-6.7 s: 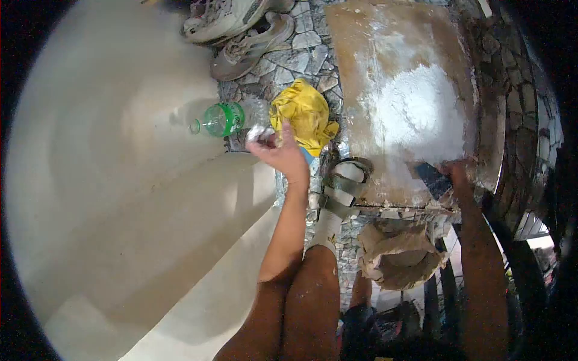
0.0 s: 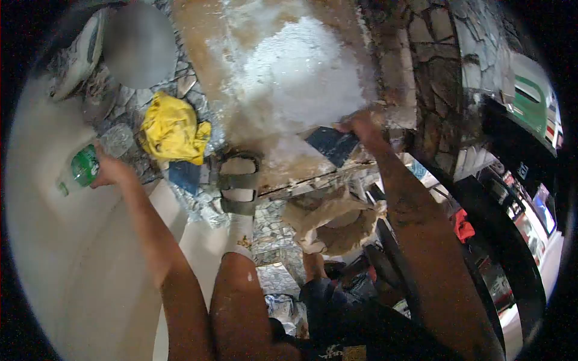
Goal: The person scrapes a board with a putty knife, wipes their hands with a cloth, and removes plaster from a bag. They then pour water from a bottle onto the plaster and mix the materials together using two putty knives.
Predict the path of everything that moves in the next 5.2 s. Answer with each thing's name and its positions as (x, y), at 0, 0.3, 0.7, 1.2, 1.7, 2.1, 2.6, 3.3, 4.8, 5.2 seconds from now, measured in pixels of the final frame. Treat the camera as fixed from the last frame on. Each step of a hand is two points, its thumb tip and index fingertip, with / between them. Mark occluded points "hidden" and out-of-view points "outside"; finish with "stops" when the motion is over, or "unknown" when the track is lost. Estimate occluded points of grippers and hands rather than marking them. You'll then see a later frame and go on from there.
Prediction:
plaster-stained blue putty knife: hidden hidden (326, 183) (293, 214) (280, 226) (287, 194) (290, 102) (275, 91) (309, 121) (307, 124)
clean blue putty knife: (184, 176) (184, 176) (184, 176) (184, 176) (193, 185) (173, 238) (331, 156) (306, 130) (327, 91) (323, 108)
left hand: (103, 153)/(93, 168) (155, 151)/(144, 154) (287, 193)/(292, 181) (288, 206)/(291, 195) (268, 189)/(275, 181) (263, 192)/(267, 183) (289, 113)/(288, 107) (281, 109)/(279, 94) (301, 158)/(302, 156) (302, 166)/(304, 160)

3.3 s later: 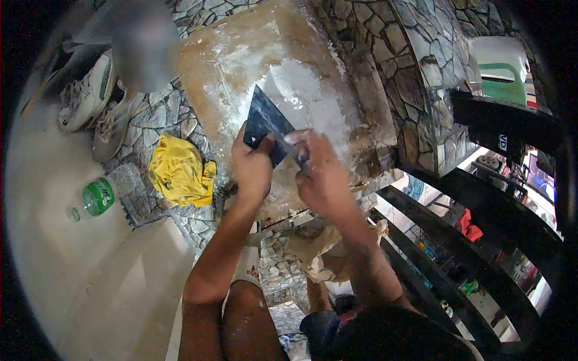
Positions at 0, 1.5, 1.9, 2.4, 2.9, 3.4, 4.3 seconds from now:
plaster-stained blue putty knife: (266, 125) (297, 145) (296, 149) (240, 142) (257, 172) (279, 236) (245, 236)
clean blue putty knife: (296, 155) (311, 120) (309, 136) (335, 185) (329, 195) (350, 189) (290, 191)
left hand: (273, 139)/(270, 126) (295, 179)/(295, 176) (296, 186)/(297, 180) (229, 148)/(223, 144) (250, 176)/(233, 161) (282, 197)/(282, 190) (282, 207)/(284, 213)
right hand: (309, 166)/(299, 134) (328, 136)/(311, 109) (327, 152)/(310, 124) (343, 194)/(338, 166) (338, 201)/(338, 177) (352, 199)/(355, 178) (307, 233)/(292, 214)

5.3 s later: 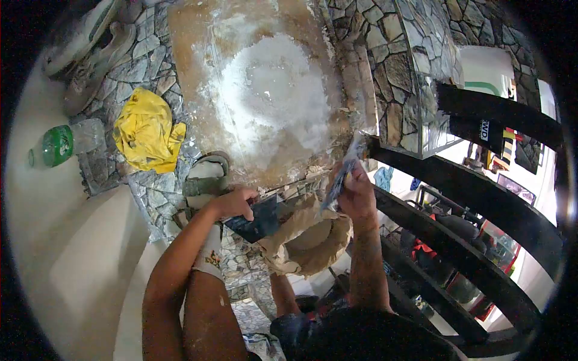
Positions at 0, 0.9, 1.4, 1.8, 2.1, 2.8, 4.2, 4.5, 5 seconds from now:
plaster-stained blue putty knife: (343, 173) (352, 69) (295, 53) (276, 55) (264, 64) (289, 58) (289, 157) (285, 150) (282, 134)
left hand: (250, 219)/(258, 207) (251, 216)/(255, 206) (248, 217)/(244, 204) (245, 218)/(244, 201) (246, 217)/(243, 204) (247, 218)/(243, 205) (247, 220)/(245, 209) (252, 224)/(245, 211) (246, 222)/(249, 214)
right hand: (337, 178)/(334, 157) (354, 84)/(361, 76) (304, 68)/(311, 54) (293, 63)/(292, 53) (285, 74)/(282, 64) (303, 75)/(304, 64) (301, 165)/(301, 162) (296, 157)/(298, 153) (292, 138)/(295, 139)

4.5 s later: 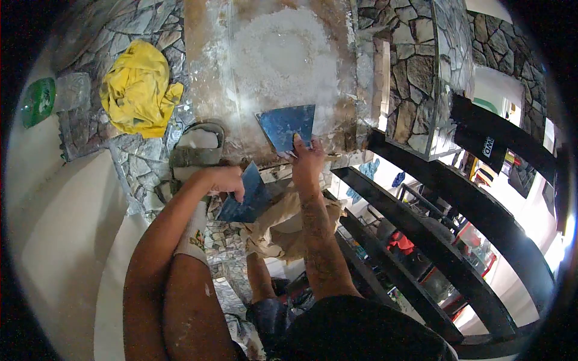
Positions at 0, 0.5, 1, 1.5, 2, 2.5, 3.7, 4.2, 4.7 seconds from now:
plaster-stained blue putty knife: (288, 127) (288, 110) (320, 105) (335, 80) (315, 122) (287, 111) (344, 69) (343, 38) (300, 15)
right hand: (299, 136)/(301, 133) (298, 116)/(299, 117) (334, 113)/(338, 108) (350, 76)/(353, 68) (333, 128)/(335, 122) (294, 122)/(294, 119) (354, 79)/(361, 75) (355, 52)/(366, 42) (328, 24)/(321, 8)

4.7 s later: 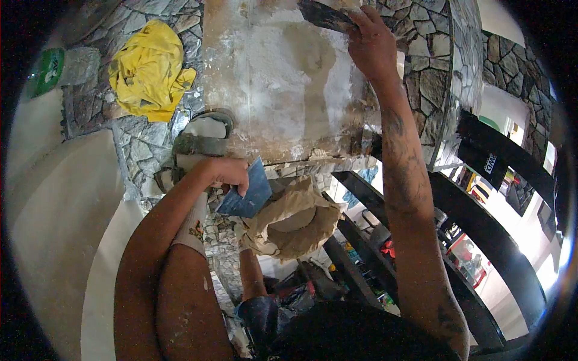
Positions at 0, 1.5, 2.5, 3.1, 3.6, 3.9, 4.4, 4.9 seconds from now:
plaster-stained blue putty knife: (325, 15) (295, 39) (295, 36) (297, 46) (293, 40) (293, 41) (301, 51) (329, 33)
right hand: (352, 27)/(347, 11) (331, 53)/(314, 40) (333, 42)/(311, 28) (334, 47)/(311, 35) (333, 37)/(303, 25) (321, 35)/(309, 31) (335, 43)/(308, 37) (335, 52)/(343, 41)

